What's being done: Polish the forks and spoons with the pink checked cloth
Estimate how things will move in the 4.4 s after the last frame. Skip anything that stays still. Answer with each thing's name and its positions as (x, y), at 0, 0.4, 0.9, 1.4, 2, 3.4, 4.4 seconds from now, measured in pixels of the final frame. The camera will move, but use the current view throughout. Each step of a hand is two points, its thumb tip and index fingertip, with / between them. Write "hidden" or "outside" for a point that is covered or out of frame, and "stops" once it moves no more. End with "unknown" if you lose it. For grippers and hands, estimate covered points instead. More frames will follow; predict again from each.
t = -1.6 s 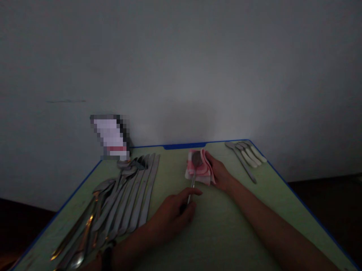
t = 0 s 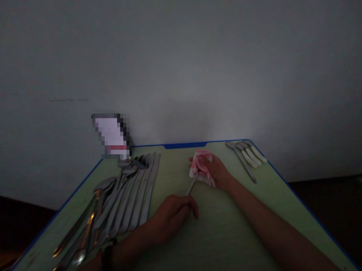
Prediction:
silver metal spoon: (193, 181) (192, 181) (193, 181) (192, 181) (192, 176) (189, 181) (204, 186)
pink checked cloth: (202, 167) (198, 169) (198, 169) (197, 171) (195, 172) (209, 186) (207, 186)
left hand: (190, 207)/(197, 218) (190, 203)/(196, 212) (191, 209)/(197, 221) (193, 206)/(197, 216) (193, 206)/(203, 209) (169, 176)/(174, 168) (184, 182)/(188, 174)
right hand: (201, 156)/(197, 157) (198, 155)/(194, 160) (205, 154)/(196, 160) (198, 158)/(194, 157) (196, 159)/(189, 169) (202, 181)/(197, 183) (197, 182)/(196, 183)

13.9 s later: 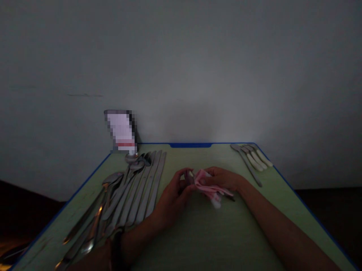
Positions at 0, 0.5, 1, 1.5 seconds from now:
silver metal spoon: (206, 187) (195, 181) (179, 174) (178, 174)
left hand: (195, 183)/(192, 172) (188, 175)/(191, 174) (179, 171)/(181, 173) (179, 172)/(184, 173)

